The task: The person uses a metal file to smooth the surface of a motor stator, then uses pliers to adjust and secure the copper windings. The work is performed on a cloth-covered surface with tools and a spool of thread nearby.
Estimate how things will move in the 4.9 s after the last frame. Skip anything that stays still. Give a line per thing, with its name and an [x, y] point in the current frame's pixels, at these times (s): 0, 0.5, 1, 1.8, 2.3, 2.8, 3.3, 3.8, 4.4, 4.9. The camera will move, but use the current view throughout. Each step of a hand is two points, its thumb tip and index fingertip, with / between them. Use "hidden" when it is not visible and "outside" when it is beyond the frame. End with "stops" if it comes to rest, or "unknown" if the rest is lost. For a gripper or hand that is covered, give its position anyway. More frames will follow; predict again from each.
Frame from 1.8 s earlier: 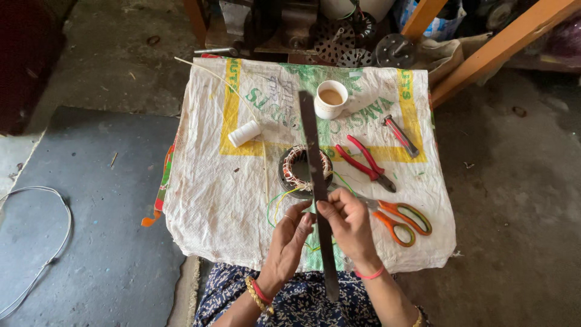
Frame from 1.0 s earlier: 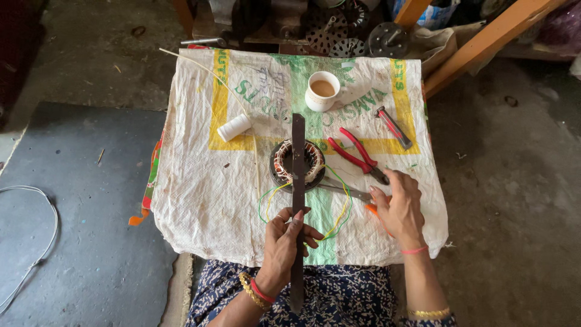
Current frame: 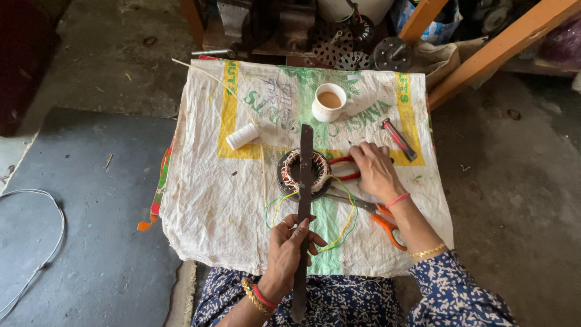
long flat dark metal file: [303, 221] [302, 221] [302, 221] [302, 222] [301, 219] [293, 232] [293, 230] [277, 225] [277, 226] [282, 224]
red-handled pliers: [361, 165] [360, 169] [358, 155] [321, 150] [333, 148] [326, 202] [324, 200] [330, 187] [305, 183] [323, 178]
left hand: [307, 220]/[315, 219] [306, 219]/[314, 219] [305, 221]/[313, 221] [306, 222]/[313, 219] [305, 221]/[312, 219] [295, 237]/[303, 236] [294, 237]/[303, 236] [279, 231]/[287, 228] [279, 231]/[287, 230] [282, 230]/[292, 228]
right hand: [363, 168]/[354, 154] [344, 162]/[350, 158] [343, 160]/[362, 150] [348, 173]/[344, 146] [356, 171]/[354, 150] [352, 219]/[346, 189] [354, 219]/[342, 189] [350, 214]/[352, 180] [328, 205]/[315, 173] [340, 203]/[342, 171]

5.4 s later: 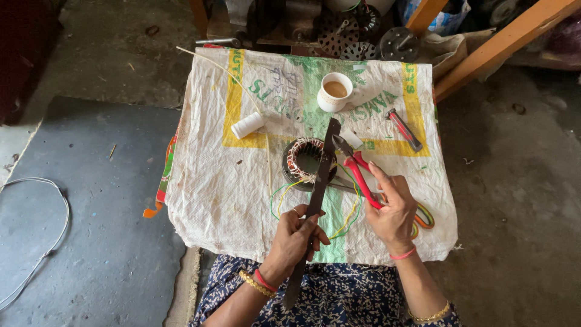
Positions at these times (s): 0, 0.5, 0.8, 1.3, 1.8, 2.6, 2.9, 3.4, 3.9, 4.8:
long flat dark metal file: [313, 212] [311, 213] [317, 218] [299, 226] [299, 225] [288, 220] [282, 213] [278, 204] [274, 199] [287, 209]
red-handled pliers: [356, 166] [346, 171] [368, 171] [343, 192] [341, 190] [328, 185] [331, 173] [314, 168] [322, 154] [320, 159]
left hand: [316, 215]/[322, 215] [316, 214]/[321, 215] [316, 227]/[323, 226] [299, 235]/[306, 234] [299, 234]/[306, 233] [288, 229]/[297, 229] [283, 223]/[291, 222] [280, 212]/[289, 212] [275, 210]/[285, 208] [288, 215]/[298, 215]
right hand: [371, 197]/[373, 164] [363, 196]/[361, 164] [377, 197]/[383, 168] [360, 218]/[359, 190] [358, 217]/[358, 191] [350, 209]/[341, 182] [351, 197]/[348, 168] [338, 191]/[331, 162] [347, 185]/[340, 152] [345, 184]/[338, 153]

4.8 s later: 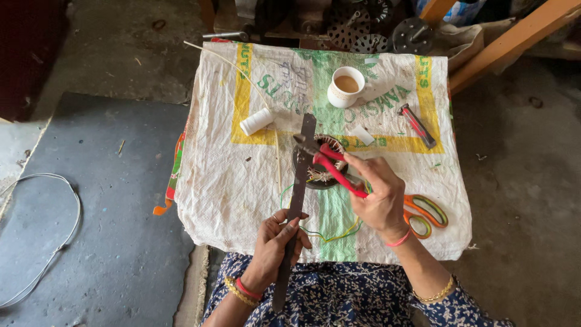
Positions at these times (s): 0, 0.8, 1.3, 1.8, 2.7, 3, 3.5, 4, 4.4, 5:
long flat dark metal file: [295, 211] [302, 196] [322, 203] [288, 189] [268, 185] [271, 185] [296, 196] [284, 226] [296, 255] [294, 251]
red-handled pliers: [330, 160] [343, 143] [362, 157] [386, 153] [381, 156] [381, 156] [381, 156] [381, 156] [379, 155] [359, 184]
motor stator with copper windings: [320, 161] [320, 161] [320, 161] [320, 161] [319, 160] [317, 146] [328, 152] stops
left hand: [296, 217]/[307, 217] [305, 196]/[314, 198] [326, 206]/[331, 208] [291, 198]/[298, 196] [273, 186]/[278, 185] [276, 188]/[282, 185] [300, 208]/[306, 205] [284, 225]/[291, 220] [292, 263]/[299, 263] [291, 255]/[299, 257]
right hand: [356, 186]/[348, 154] [362, 170]/[363, 140] [378, 185]/[381, 156] [395, 179]/[400, 156] [329, 146]/[320, 132] [331, 150]/[329, 118] [334, 163]/[345, 130] [360, 172]/[394, 139] [372, 175]/[383, 152] [371, 202]/[375, 174]

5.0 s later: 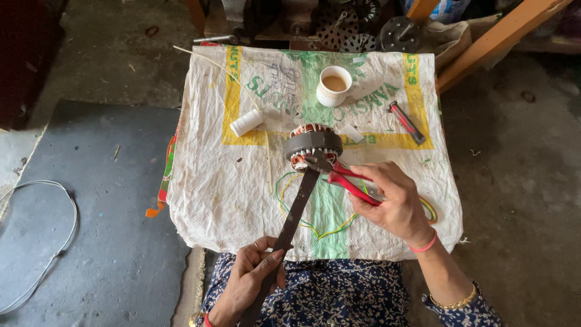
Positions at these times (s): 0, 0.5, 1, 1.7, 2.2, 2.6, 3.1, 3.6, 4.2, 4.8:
long flat dark metal file: [282, 245] [285, 243] [279, 243] [281, 245] [296, 238] [297, 240] [296, 242] [291, 242] [292, 242] [240, 215]
red-handled pliers: [343, 176] [346, 171] [352, 163] [334, 181] [384, 169] [359, 177] [374, 174] [350, 184] [364, 177] [373, 161]
left hand: [279, 249]/[287, 251] [279, 249]/[288, 250] [273, 257]/[284, 254] [274, 256]/[284, 255] [294, 249]/[299, 243] [294, 250]/[300, 244] [294, 253]/[298, 243] [290, 252]/[293, 246] [290, 254]/[296, 246] [242, 225]/[247, 219]
right hand: [355, 194]/[357, 166] [355, 187]/[348, 166] [360, 183]/[365, 156] [344, 193]/[337, 167] [380, 189]/[394, 165] [359, 197]/[368, 171] [363, 193]/[379, 168] [348, 200]/[356, 174] [355, 195]/[366, 170] [353, 150]/[360, 132]

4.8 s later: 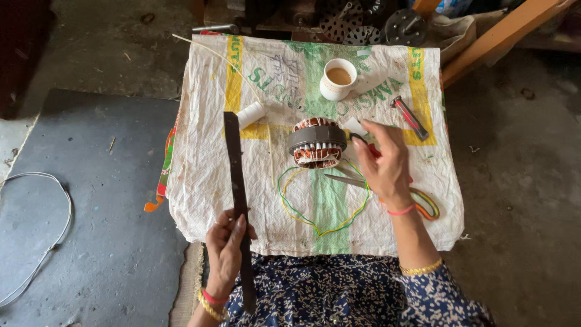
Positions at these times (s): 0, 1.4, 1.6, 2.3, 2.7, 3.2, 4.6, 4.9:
long flat dark metal file: [241, 210] [303, 221] [286, 237] [291, 234] [295, 233] [295, 232] [283, 232] [283, 228]
red-handled pliers: [373, 153] [373, 153] [373, 153] [373, 153] [375, 157] [342, 176] [330, 153] [329, 154]
left hand: [243, 219]/[247, 214] [292, 242]/[299, 237] [281, 259]/[286, 243] [291, 245]/[290, 234] [295, 246]/[292, 236] [296, 244]/[294, 235] [283, 242]/[286, 234] [283, 242]/[288, 236]
right hand: [357, 144]/[364, 126] [309, 173]/[356, 119] [315, 169]/[349, 118] [319, 172]/[353, 117] [367, 172]/[378, 149] [345, 188]/[335, 158] [338, 165]/[328, 139] [336, 167]/[324, 141]

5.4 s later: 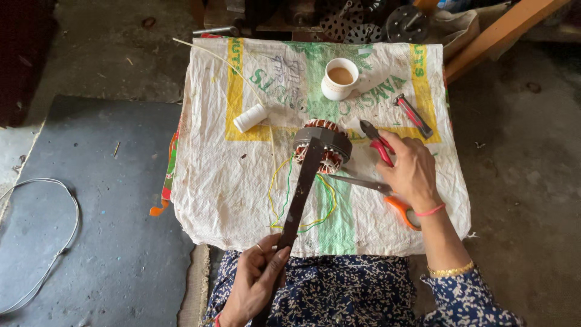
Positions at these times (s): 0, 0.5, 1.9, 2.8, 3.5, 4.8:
long flat dark metal file: [289, 233] [256, 212] [274, 216] [278, 220] stops
red-handled pliers: [381, 145] [389, 159] [389, 159] [378, 149] [338, 139] [347, 117]
motor stator with copper windings: [322, 146] [320, 150] [319, 128] [314, 127] stops
left hand: [285, 253]/[288, 237] [258, 213]/[261, 201] [273, 214]/[274, 225] [288, 205]/[284, 188] [287, 206]/[285, 190] [291, 205]/[290, 188]
right hand: [380, 159]/[382, 132] [311, 147]/[320, 116] [325, 146]/[320, 109] [357, 151]/[373, 131] [343, 160]/[338, 128] [345, 139]/[337, 106]

